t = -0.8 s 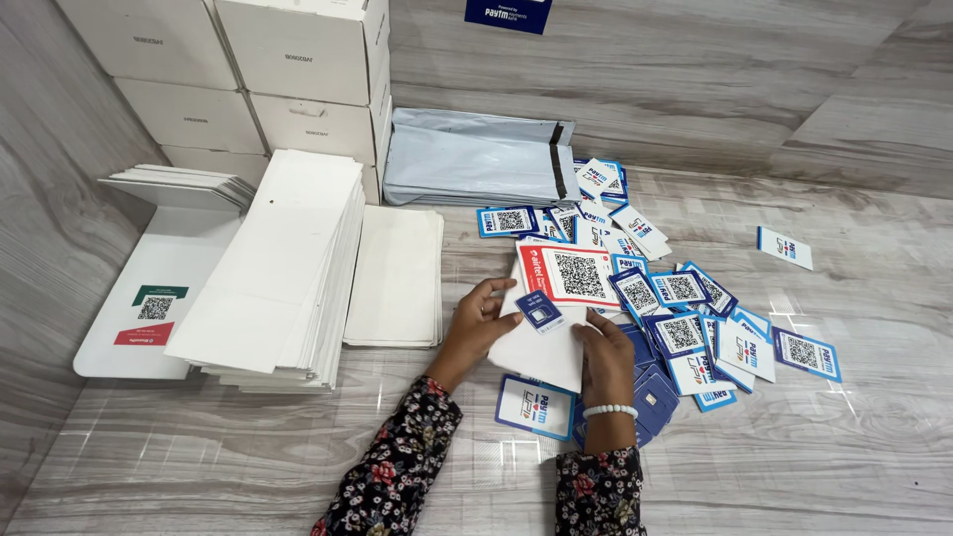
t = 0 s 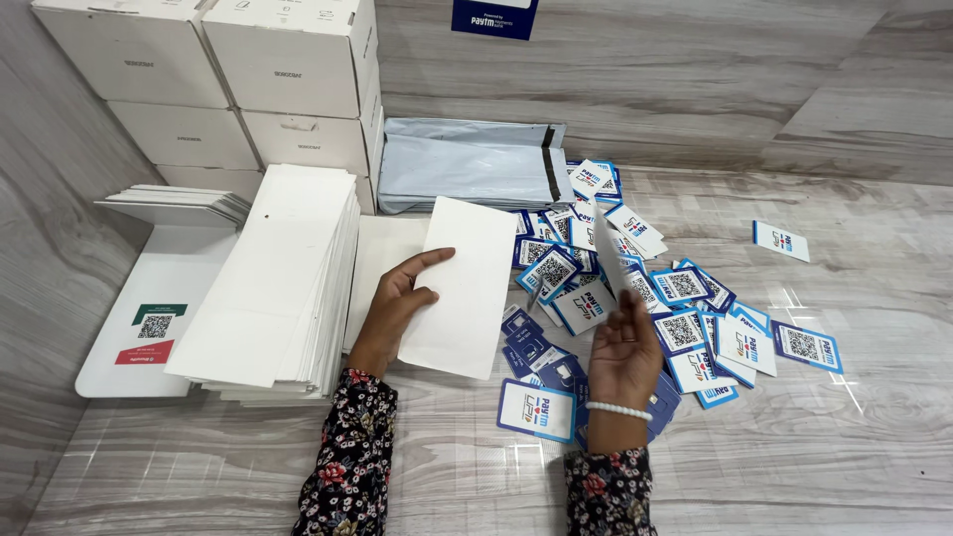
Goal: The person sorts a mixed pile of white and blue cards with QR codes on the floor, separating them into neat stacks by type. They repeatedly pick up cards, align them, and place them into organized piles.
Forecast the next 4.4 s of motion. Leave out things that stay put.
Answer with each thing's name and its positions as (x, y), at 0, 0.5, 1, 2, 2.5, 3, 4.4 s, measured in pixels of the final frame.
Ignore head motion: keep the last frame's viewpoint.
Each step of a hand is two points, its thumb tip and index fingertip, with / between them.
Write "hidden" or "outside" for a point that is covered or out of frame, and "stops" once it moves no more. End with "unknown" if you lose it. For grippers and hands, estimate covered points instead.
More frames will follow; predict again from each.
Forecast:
red Airtel QR card: (610, 256) (536, 278) (495, 303) (426, 288) (404, 282) (393, 270) (401, 287)
small stack of large white cards: (459, 286) (466, 305) (450, 299) hidden hidden hidden hidden
left hand: (437, 297)/(451, 251) (463, 272)/(482, 268) (473, 290)/(460, 251) (406, 276)/(388, 234) (401, 279)/(380, 233) (420, 278)/(405, 255) (571, 343)/(560, 301)
right hand: (643, 309)/(637, 297) (566, 319)/(569, 304) (523, 331)/(530, 313) (472, 309)/(466, 296) (433, 305)/(444, 286) (425, 297)/(433, 268) (634, 310)/(647, 296)

